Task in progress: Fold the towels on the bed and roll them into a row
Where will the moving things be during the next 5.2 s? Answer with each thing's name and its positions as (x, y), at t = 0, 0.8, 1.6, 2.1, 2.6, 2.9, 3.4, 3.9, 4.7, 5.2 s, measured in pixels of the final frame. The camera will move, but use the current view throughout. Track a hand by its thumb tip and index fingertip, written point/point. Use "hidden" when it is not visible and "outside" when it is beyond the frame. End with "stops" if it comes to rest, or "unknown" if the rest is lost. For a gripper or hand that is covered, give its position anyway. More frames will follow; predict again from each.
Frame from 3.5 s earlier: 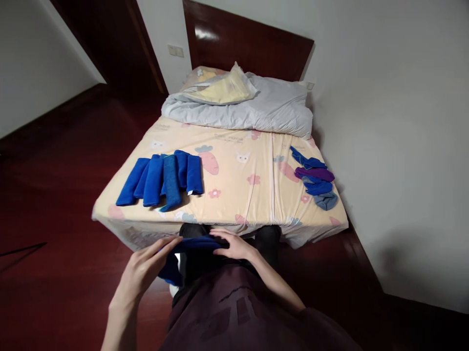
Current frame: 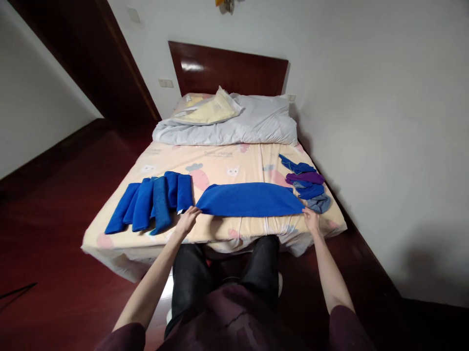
blue towel: (249, 200) (247, 211) (246, 209) (246, 209) (246, 209) (246, 209) (249, 210) (245, 210) stops
left hand: (193, 217)/(204, 214) (198, 232)/(202, 231) (224, 218)/(226, 209) (224, 217)/(227, 208) (220, 218)/(223, 209) (208, 217)/(209, 209) (206, 193)/(207, 192) (205, 197)/(202, 192) (209, 196)/(205, 189) (217, 202)/(212, 193)
right hand: (305, 213)/(301, 211) (297, 221)/(292, 219) (251, 213)/(251, 205) (295, 212)/(299, 207) (246, 213)/(250, 206) (248, 212)/(251, 205) (248, 213)/(251, 205) stops

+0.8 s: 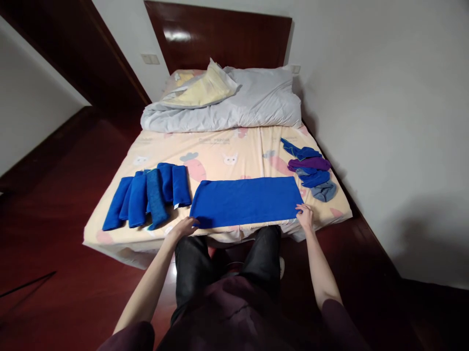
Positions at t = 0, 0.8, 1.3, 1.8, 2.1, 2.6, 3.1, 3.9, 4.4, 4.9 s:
left hand: (197, 225)/(201, 224) (223, 210)/(225, 200) (223, 209)/(225, 200) (219, 210)/(221, 200) (206, 210)/(207, 202) (203, 185)/(205, 183) (202, 189)/(199, 183) (206, 187)/(202, 181) (215, 194)/(209, 185) (215, 194)/(209, 185)
right hand: (299, 211)/(294, 209) (251, 204)/(250, 195) (297, 202)/(302, 196) (246, 204)/(250, 196) (248, 204)/(251, 195) (248, 204)/(251, 195) (247, 204)/(251, 195) (247, 205)/(251, 195) (245, 205)/(247, 195) (252, 195)/(250, 187)

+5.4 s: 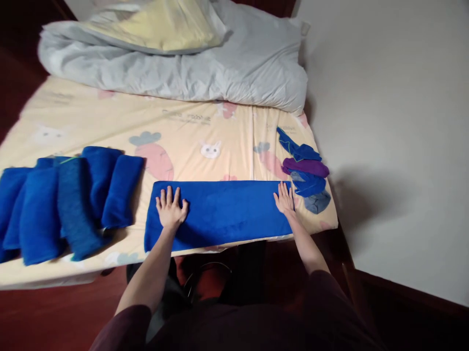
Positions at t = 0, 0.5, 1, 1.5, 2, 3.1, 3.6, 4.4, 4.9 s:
left hand: (186, 200)/(179, 188) (171, 225)/(164, 211) (170, 243)/(163, 228) (158, 295)/(168, 286) (167, 287)/(175, 277) (230, 241)/(233, 237) (227, 218)/(234, 213) (233, 182)/(236, 180) (234, 183)/(235, 178)
right hand: (275, 195)/(279, 184) (285, 224)/(287, 211) (275, 224)/(282, 213) (238, 265)/(237, 262) (234, 250)/(235, 247) (232, 244)/(232, 242) (233, 237)/(235, 239) (234, 242)/(233, 236) (235, 242)/(231, 237)

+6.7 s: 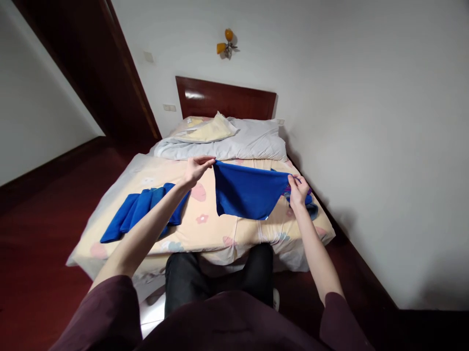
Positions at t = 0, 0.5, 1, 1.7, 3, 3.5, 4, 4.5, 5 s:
blue towel: (249, 191) (236, 198) (227, 222) (227, 204) (227, 215) (226, 220) stops
left hand: (218, 161)/(215, 159) (198, 178)/(195, 174) (181, 208)/(178, 206) (199, 181)/(194, 179) (203, 236)/(199, 232) (201, 246)/(195, 244) (207, 224)/(201, 224) (210, 200)/(205, 202) (208, 198)/(203, 198)
right hand: (289, 175)/(292, 176) (278, 187)/(282, 186) (273, 204)/(277, 201) (255, 182)/(260, 178) (247, 232)/(253, 232) (249, 240)/(256, 240) unknown

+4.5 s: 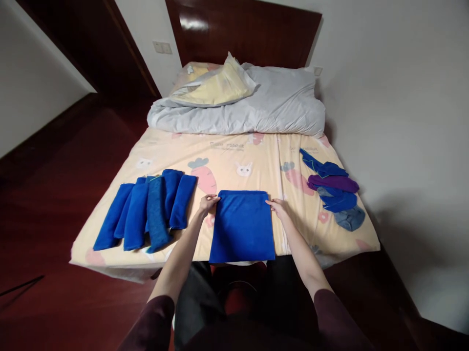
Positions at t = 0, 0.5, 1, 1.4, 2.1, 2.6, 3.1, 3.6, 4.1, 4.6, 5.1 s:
left hand: (222, 197)/(216, 197) (220, 192)/(214, 190) (223, 192)/(222, 189) (223, 192)/(221, 191) (239, 202)/(235, 191) (238, 211)/(234, 199) (233, 228)/(227, 215) (227, 246)/(224, 230) (215, 259)/(211, 242) (209, 258)/(209, 253) unknown
right hand: (263, 201)/(273, 202) (263, 193)/(270, 195) (264, 190)/(268, 191) (264, 193)/(265, 194) (249, 202)/(252, 192) (246, 213)/(249, 201) (252, 222)/(258, 211) (257, 241)/(263, 226) (270, 250)/(274, 237) (275, 264)/(276, 254) (272, 250)/(274, 244)

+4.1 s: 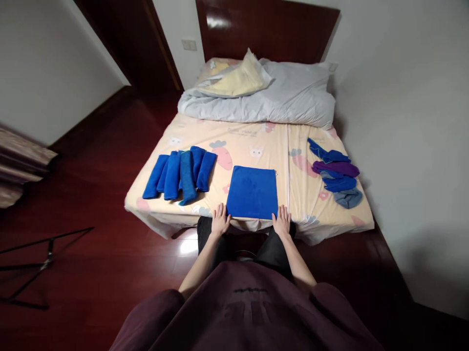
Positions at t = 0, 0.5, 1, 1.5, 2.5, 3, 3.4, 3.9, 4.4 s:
right hand: (274, 214)/(279, 206) (278, 224)/(279, 220) (276, 214)/(278, 211) (275, 218)/(273, 214) (272, 207)/(273, 206) (274, 209)/(276, 213) stops

